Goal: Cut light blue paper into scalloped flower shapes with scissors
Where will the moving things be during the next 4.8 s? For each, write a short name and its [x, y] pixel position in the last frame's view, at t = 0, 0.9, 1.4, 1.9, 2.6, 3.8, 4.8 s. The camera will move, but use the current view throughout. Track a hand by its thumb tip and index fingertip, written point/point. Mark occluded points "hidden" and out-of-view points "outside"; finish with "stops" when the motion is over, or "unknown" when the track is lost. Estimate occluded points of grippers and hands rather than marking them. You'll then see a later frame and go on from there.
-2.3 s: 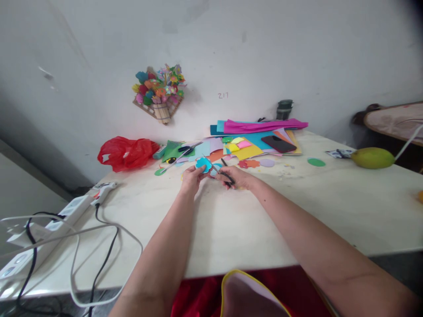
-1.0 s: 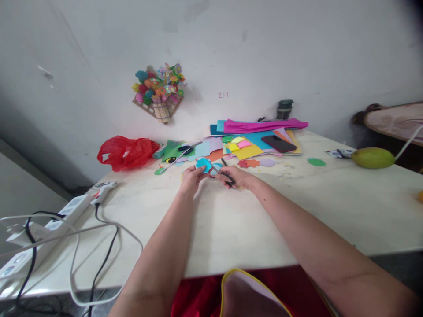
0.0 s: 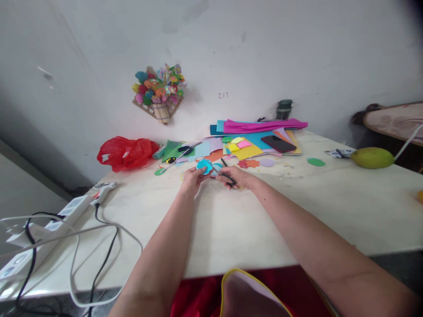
black-handled scissors: [221, 173] [222, 173] [222, 173] [222, 172] [221, 170] [220, 169] [224, 162]
right hand: [215, 178]/[218, 179] [216, 179]/[217, 178] [217, 178]/[218, 178] [217, 178]/[220, 179] [216, 173]/[220, 177] [215, 173]/[219, 177] [217, 173]/[221, 169]

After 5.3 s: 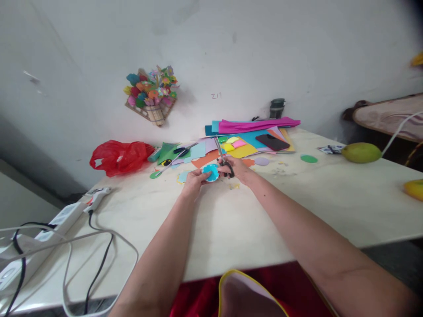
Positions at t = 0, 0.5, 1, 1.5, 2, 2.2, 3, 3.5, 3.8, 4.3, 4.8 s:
light blue paper flower: [210, 173] [215, 177] [212, 174] [211, 173] [205, 168] [202, 166] [205, 168] stops
black-handled scissors: [222, 159] [221, 164] [221, 163] [221, 162] [220, 164] [219, 167] [218, 170] stops
left hand: [212, 172]/[212, 174] [217, 177]/[214, 179] [216, 174]/[215, 174] [215, 172]/[216, 174] [208, 166]/[207, 168] stops
right hand: [217, 170]/[220, 163] [217, 174]/[217, 166] [215, 171]/[218, 164] [216, 170]/[218, 163] [214, 171]/[217, 168] [212, 174]/[216, 174] [211, 173]/[216, 178] stops

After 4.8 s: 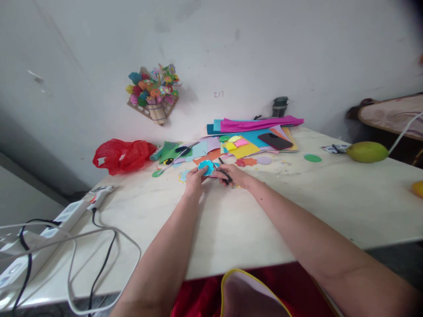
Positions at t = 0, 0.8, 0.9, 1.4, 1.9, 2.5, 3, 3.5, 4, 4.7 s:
light blue paper flower: [207, 167] [207, 168] [207, 168] [207, 168] [211, 171] [219, 182] [215, 174] [211, 169] [204, 166] [203, 166]
black-handled scissors: [220, 170] [219, 170] [219, 171] [219, 170] [224, 162] [223, 165] [224, 163] [224, 162] [223, 166] [221, 171]
left hand: [209, 166]/[207, 168] [209, 166]/[206, 168] [209, 166]/[206, 169] [208, 166]/[206, 168] [213, 170]/[213, 172] [222, 181]/[221, 183] [217, 175]/[218, 176] [214, 170]/[214, 171] [207, 167]/[206, 166] [206, 166]/[204, 167]
right hand: [211, 173]/[217, 176] [210, 175]/[217, 176] [210, 175]/[217, 176] [210, 175]/[217, 174] [218, 171]/[220, 165] [220, 175]/[218, 166] [220, 172]/[220, 164] [217, 171]/[221, 165] [216, 171]/[221, 173] [213, 175]/[219, 179]

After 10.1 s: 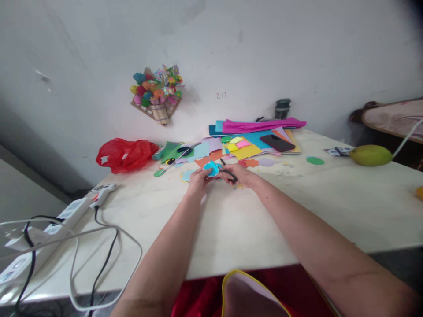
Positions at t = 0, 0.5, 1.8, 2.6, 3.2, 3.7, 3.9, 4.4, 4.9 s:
light blue paper flower: [211, 169] [211, 167] [210, 168] [215, 176] [219, 181] [214, 175] [211, 173] [207, 170] [207, 170]
black-handled scissors: [223, 170] [221, 169] [220, 169] [228, 160] [224, 165] [223, 163] [223, 162] [225, 170] [225, 172]
left hand: [212, 169]/[210, 170] [214, 168]/[210, 172] [212, 168]/[209, 170] [216, 178]/[214, 179] [219, 181]/[217, 182] [216, 175]/[214, 175] [213, 172]/[212, 174] [208, 170]/[208, 170] [209, 170]/[208, 170]
right hand: [216, 177]/[221, 176] [216, 175]/[221, 176] [214, 177]/[219, 176] [221, 170]/[224, 165] [221, 175]/[220, 167] [218, 174]/[219, 167] [219, 172]/[221, 167] [221, 174]/[224, 179] [219, 177]/[223, 182]

